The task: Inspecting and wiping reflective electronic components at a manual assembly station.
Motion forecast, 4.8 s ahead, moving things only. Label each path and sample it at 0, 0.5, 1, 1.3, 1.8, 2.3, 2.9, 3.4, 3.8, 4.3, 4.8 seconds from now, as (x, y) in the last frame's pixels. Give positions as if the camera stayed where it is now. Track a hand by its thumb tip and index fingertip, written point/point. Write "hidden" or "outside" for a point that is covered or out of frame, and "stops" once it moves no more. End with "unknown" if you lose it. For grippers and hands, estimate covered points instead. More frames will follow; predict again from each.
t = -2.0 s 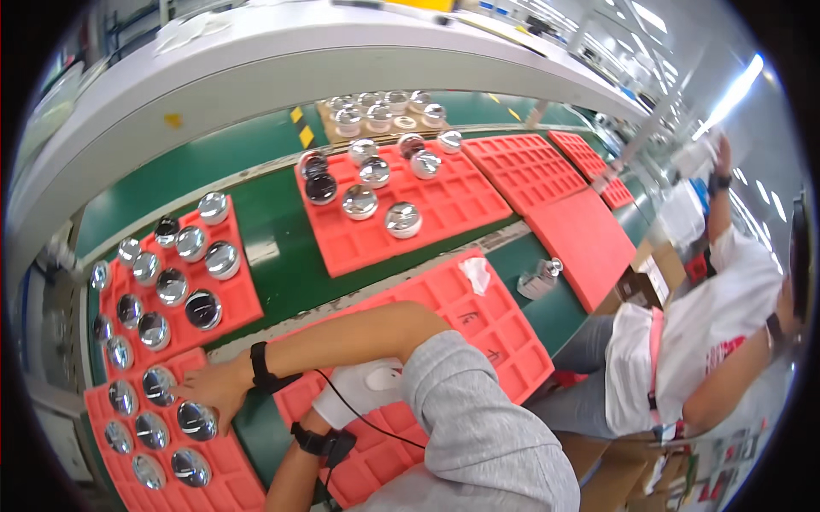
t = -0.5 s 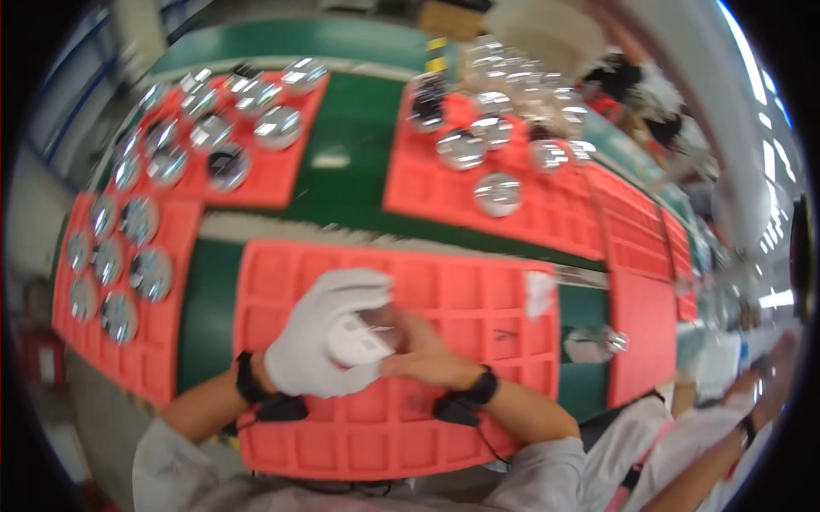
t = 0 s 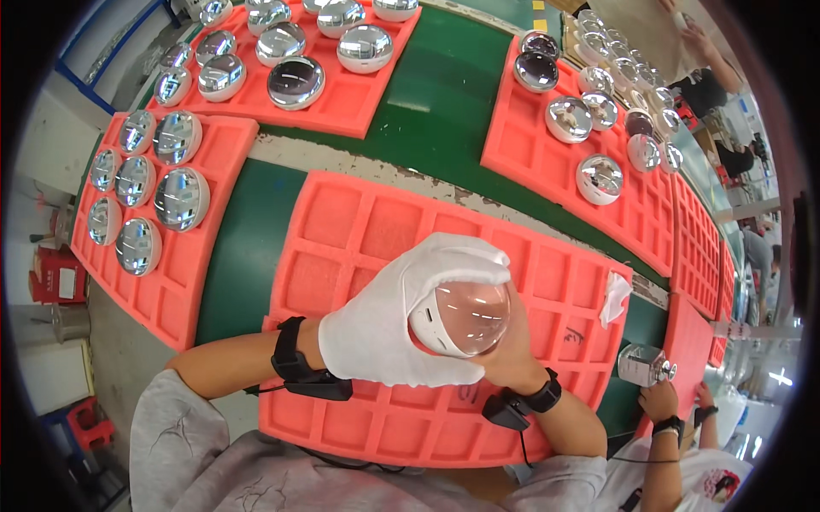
mirrored dome component with white base: (461, 316) (472, 321) (472, 304) (472, 305) (464, 315) (463, 316) (471, 318) (470, 321) (473, 310) (483, 304) (474, 306)
left hand: (468, 369)/(502, 281) (460, 328)/(497, 286) (458, 329)/(487, 239) (452, 347)/(491, 243) (445, 352)/(490, 272) (447, 347)/(488, 267) (451, 358)/(495, 272) (444, 349)/(498, 267) (450, 327)/(496, 256) (442, 329)/(497, 244) (441, 327)/(494, 251)
right hand: (433, 363)/(460, 259) (432, 377)/(467, 263) (433, 365)/(479, 270) (430, 359)/(484, 267) (423, 353)/(495, 270) (422, 356)/(499, 274) (428, 364)/(498, 282) (427, 364)/(500, 287) (430, 354)/(504, 281) (436, 344)/(506, 276) (431, 340)/(500, 273)

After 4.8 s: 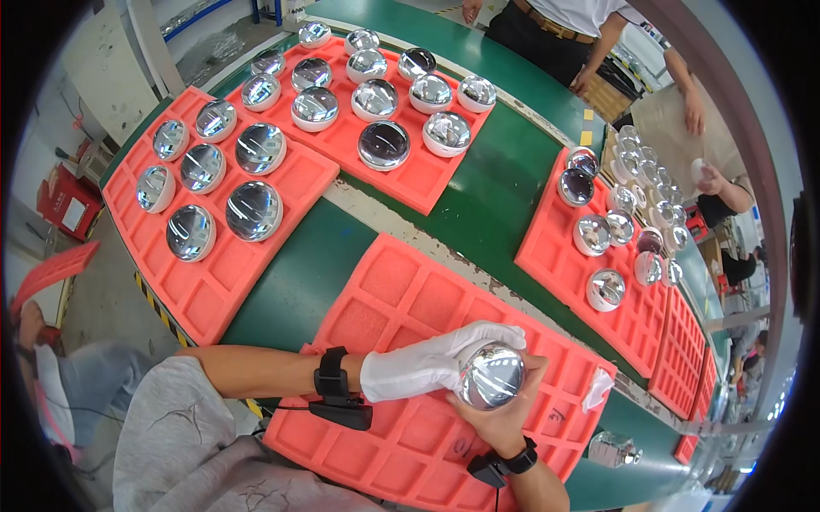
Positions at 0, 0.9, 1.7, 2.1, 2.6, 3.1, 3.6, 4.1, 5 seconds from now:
mirrored dome component with white base: (489, 375) (474, 369) (476, 356) (496, 357) (501, 362) (498, 367) (492, 367) (499, 370) (485, 395)
left hand: (465, 386)/(516, 335) (395, 118)/(387, 117) (392, 138)/(383, 139) (507, 304)/(514, 293) (503, 356)/(522, 326) (495, 372)/(519, 333) (493, 354)/(511, 331) (488, 387)/(513, 332) (474, 445)/(512, 351)
right hand: (444, 397)/(512, 353) (437, 392)/(498, 346) (445, 377)/(494, 341) (456, 380)/(513, 344) (456, 386)/(517, 347) (453, 393)/(516, 350) (446, 382)/(510, 347) (454, 401)/(511, 347) (458, 446)/(485, 346)

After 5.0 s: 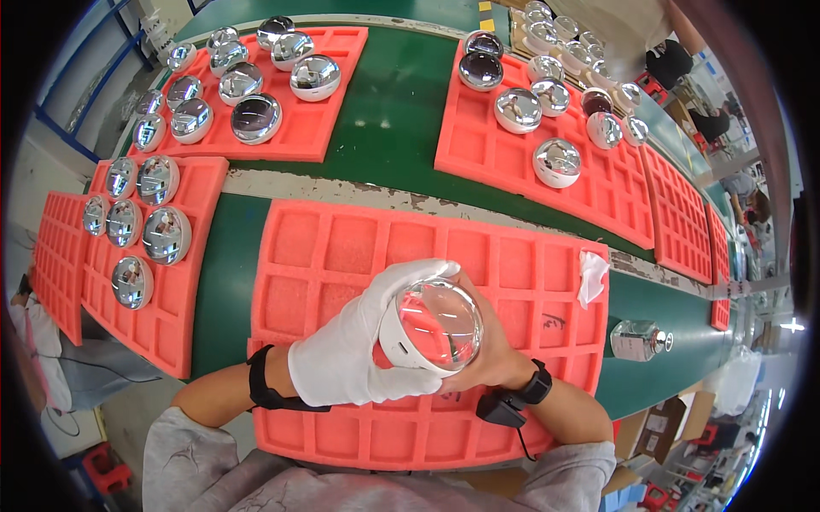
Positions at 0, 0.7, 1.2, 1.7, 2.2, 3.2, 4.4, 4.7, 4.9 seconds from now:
mirrored dome component with white base: (432, 328) (427, 319) (413, 331) (431, 313) (411, 321) (422, 317) (433, 311) stops
white wiping cloth: (591, 280) (591, 280) (591, 280) (598, 279) (666, 373) (662, 350) (665, 345) stops
left hand: (435, 392)/(441, 266) (403, 303)/(434, 263) (415, 363)/(443, 301) (432, 331)/(451, 300) (407, 340)/(433, 297) (427, 349)/(453, 299) (430, 351)/(454, 294) stops
right hand: (426, 395)/(419, 271) (408, 382)/(427, 264) (425, 358)/(420, 308) (600, 302)/(609, 292) (683, 377)/(678, 364) (656, 346)/(664, 353) (664, 351)/(668, 337) stops

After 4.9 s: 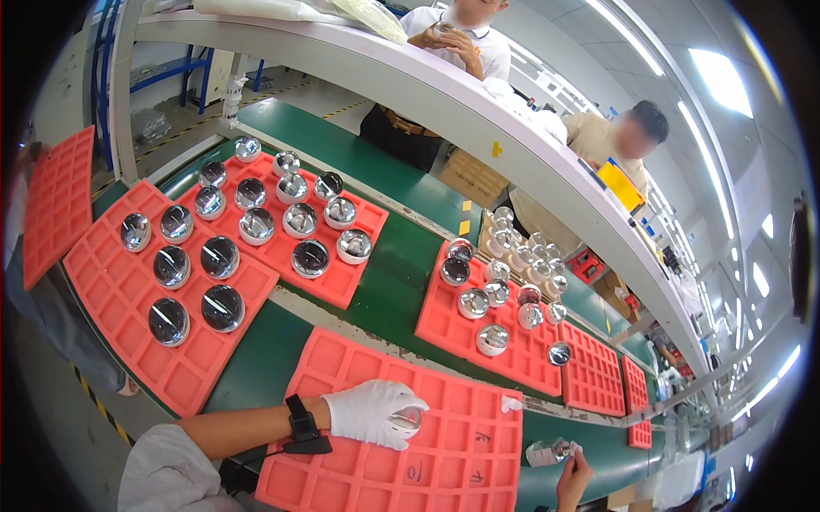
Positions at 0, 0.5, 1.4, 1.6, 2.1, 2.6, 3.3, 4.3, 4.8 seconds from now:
white wiping cloth: (574, 451) (574, 448) (572, 449) (569, 445) (434, 441) (413, 428) (424, 425) hidden hidden
left hand: (402, 440)/(420, 408) (405, 442)/(421, 406) (404, 441)/(424, 405) (403, 442)/(423, 406) (407, 438)/(418, 411) (403, 443)/(420, 409) (410, 274)/(399, 242) (410, 433)/(424, 418) (415, 432)/(430, 416)
right hand: (569, 458)/(573, 449) (568, 458)/(570, 448) (572, 455)/(576, 443) (561, 454)/(563, 442) (433, 465)/(430, 449) (393, 475)/(399, 443) (430, 444)/(427, 425) (418, 450)/(418, 430) (417, 439)/(420, 421)

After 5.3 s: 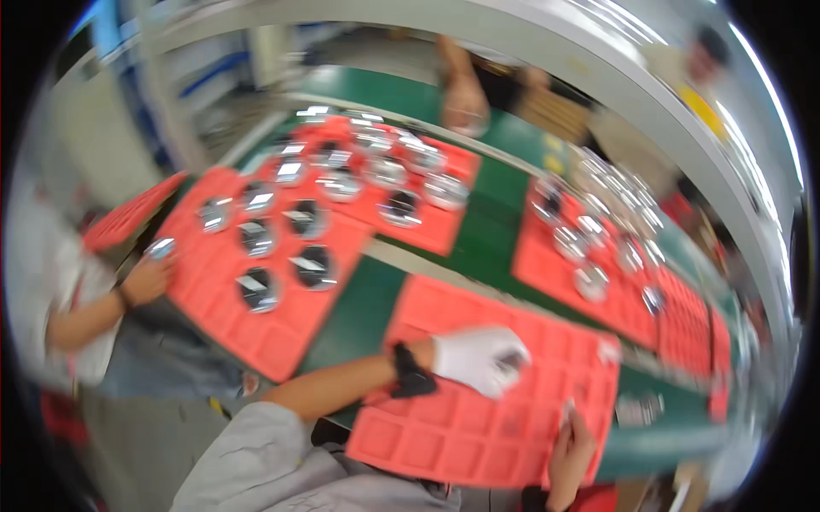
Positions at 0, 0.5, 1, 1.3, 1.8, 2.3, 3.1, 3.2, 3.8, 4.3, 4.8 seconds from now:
mirrored dome component with white base: (509, 365) (509, 380) (588, 405) (622, 410) (642, 408) (644, 400) (644, 415) (645, 415) stops
white wiping cloth: (569, 408) (658, 415) hidden hidden hidden (713, 423) (664, 400) (663, 406) stops
clear pump bottle: (638, 410) (639, 414) (671, 422) (686, 416) (689, 407) (702, 415) (699, 406) stops
red foam tray with handwritten marks: (487, 387) (533, 416) (595, 420) (610, 423) (624, 427) (629, 423) (622, 420) stops
left hand: (503, 386)/(506, 367) (507, 406)/(531, 377) (589, 423)/(604, 400) (621, 425)/(633, 405) (640, 428)/(652, 405) (643, 422)/(652, 390) (644, 426)/(655, 403) (646, 425)/(655, 404) (648, 423)/(651, 410) (654, 419)/(651, 412) (649, 425)/(649, 415)
right hand: (568, 423)/(573, 408) (626, 427)/(657, 414) (658, 428)/(681, 411) (676, 422)/(696, 408) (684, 410)/(703, 400) (708, 427)/(718, 417) (668, 401)/(658, 405) (670, 408)/(660, 411) (663, 416)/(661, 412) (659, 418)/(660, 415) (658, 420)/(660, 372)

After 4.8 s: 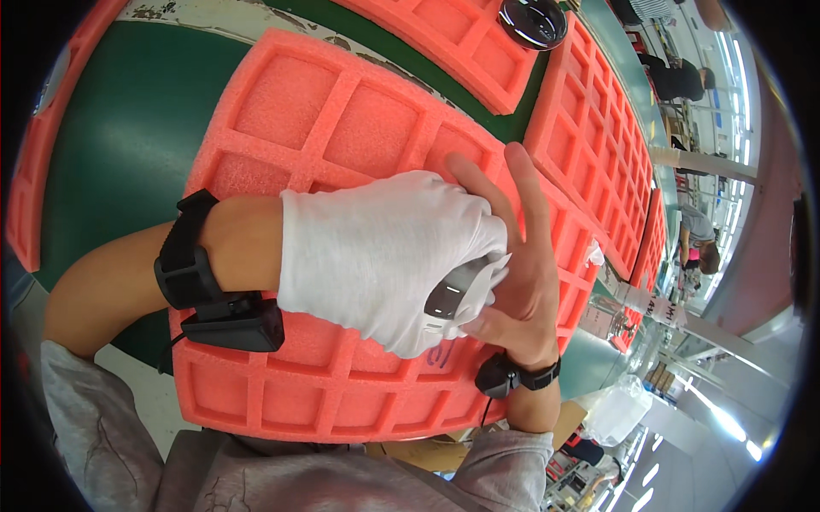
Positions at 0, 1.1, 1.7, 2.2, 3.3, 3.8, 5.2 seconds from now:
mirrored dome component with white base: (452, 293) (442, 301) (430, 310) (421, 317) (414, 284) (427, 301) (425, 300)
white wiping cloth: (479, 292) (477, 293) (473, 290) (477, 275) (475, 286) (478, 277) (461, 259)
left hand: (436, 319)/(441, 288) (429, 325)/(461, 290) (429, 318)/(470, 280) (417, 322)/(475, 265) (407, 340)/(478, 266) (400, 333)/(478, 271) (419, 330)/(481, 252)
right hand: (455, 327)/(509, 159) (447, 347)/(501, 143) (424, 346)/(480, 146) (418, 336)/(478, 149) (412, 339)/(481, 167) (454, 319)/(476, 165) (507, 250)/(451, 175)

